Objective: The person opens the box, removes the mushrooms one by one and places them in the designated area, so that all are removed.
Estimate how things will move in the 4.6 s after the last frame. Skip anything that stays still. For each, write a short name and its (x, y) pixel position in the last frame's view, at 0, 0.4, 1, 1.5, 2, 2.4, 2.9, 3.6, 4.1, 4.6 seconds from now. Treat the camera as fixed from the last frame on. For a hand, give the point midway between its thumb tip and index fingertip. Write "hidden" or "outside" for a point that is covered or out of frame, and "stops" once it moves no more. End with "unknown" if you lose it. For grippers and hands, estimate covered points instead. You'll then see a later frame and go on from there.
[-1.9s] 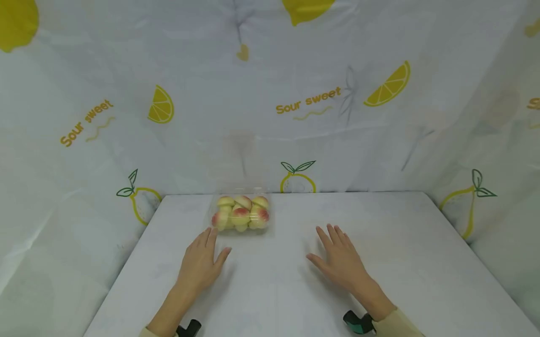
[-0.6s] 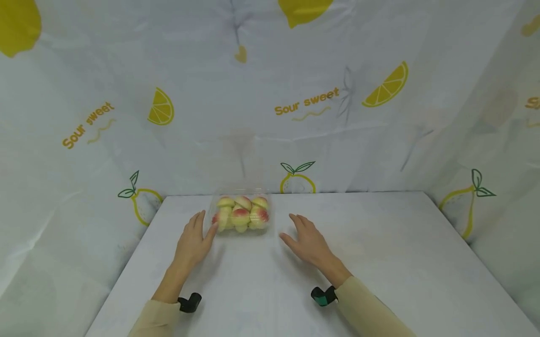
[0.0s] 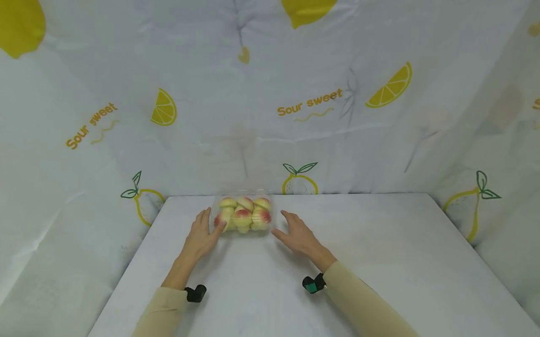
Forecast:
clear plastic clamshell box: (243, 214) (243, 214) (244, 214) (252, 218) (258, 221) (265, 223) (274, 226) (285, 228) (290, 232) (295, 236)
yellow toy mushroom with red cap: (243, 220) (243, 220) (243, 221) (252, 224) (259, 227) (265, 231) (274, 233) (286, 237) (291, 242) (296, 246)
yellow toy mushroom with red cap: (261, 219) (260, 219) (262, 219) (270, 223) (277, 226) (285, 230) (294, 233) (306, 236) (312, 241) (317, 245)
left hand: (222, 215) (223, 214) (225, 217) (233, 221) (239, 224) (246, 227) (254, 229) (266, 233) (270, 236) (274, 240)
right hand: (283, 222) (277, 217) (274, 216) (282, 220) (289, 226) (297, 229) (308, 232) (322, 237) (329, 241) (335, 245)

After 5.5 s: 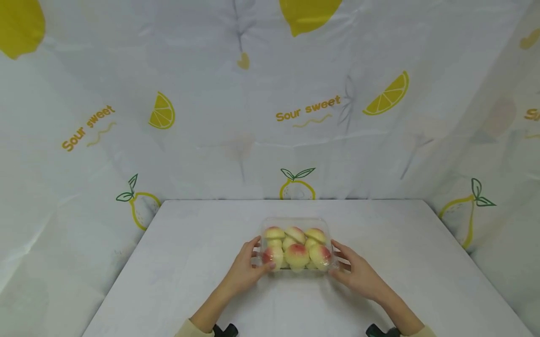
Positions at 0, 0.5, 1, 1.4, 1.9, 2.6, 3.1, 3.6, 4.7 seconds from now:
right hand: (337, 256) (326, 255) (324, 255) (324, 254) (323, 253) (324, 251) (324, 250) (325, 245) (334, 222)

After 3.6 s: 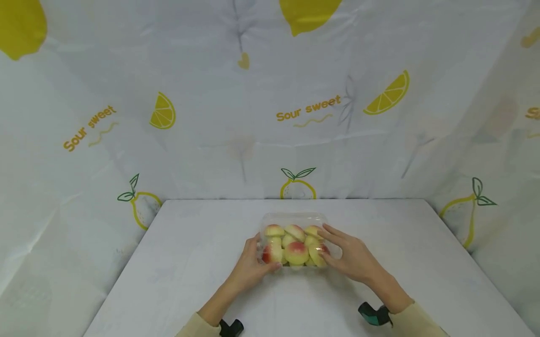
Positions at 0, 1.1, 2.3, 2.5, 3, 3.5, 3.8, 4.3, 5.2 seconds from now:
right hand: (326, 244) (335, 221) (338, 204) (337, 203) (334, 205) (334, 214) (334, 219) (334, 225) (328, 233)

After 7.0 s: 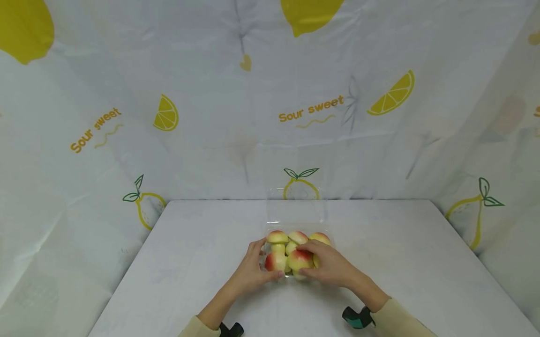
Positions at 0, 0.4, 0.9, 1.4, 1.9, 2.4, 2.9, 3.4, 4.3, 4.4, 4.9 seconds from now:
yellow toy mushroom with red cap: (300, 262) (303, 256) (310, 251) (322, 243) (335, 233) (348, 221) (355, 217) (356, 220) (355, 223) stops
right hand: (304, 262) (308, 256) (316, 251) (327, 243) (342, 232) (356, 219) (362, 213) stops

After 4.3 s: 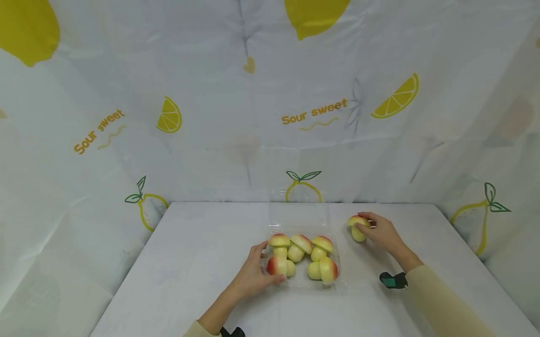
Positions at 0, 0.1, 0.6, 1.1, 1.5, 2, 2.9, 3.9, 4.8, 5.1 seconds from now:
right hand: (364, 221) (364, 220) (368, 220) (367, 219) (360, 223) (346, 237) (330, 264) (330, 270) (327, 267) (329, 263)

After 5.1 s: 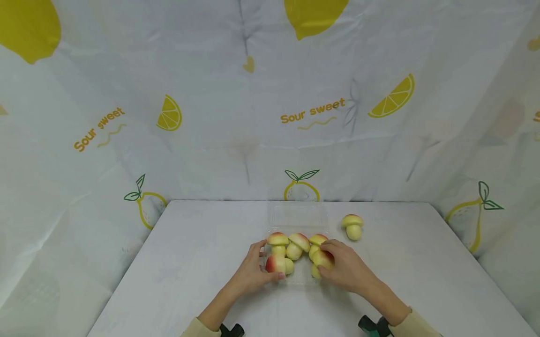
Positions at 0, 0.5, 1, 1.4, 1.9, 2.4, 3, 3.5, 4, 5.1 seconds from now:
yellow toy mushroom with red cap: (321, 263) (321, 265) (324, 258) (334, 250) (346, 241) (360, 231) (372, 221) (376, 220) (378, 222) (376, 228)
right hand: (326, 260) (325, 263) (328, 255) (337, 249) (351, 240) (366, 229) (376, 219) (381, 214) (382, 216) (379, 221)

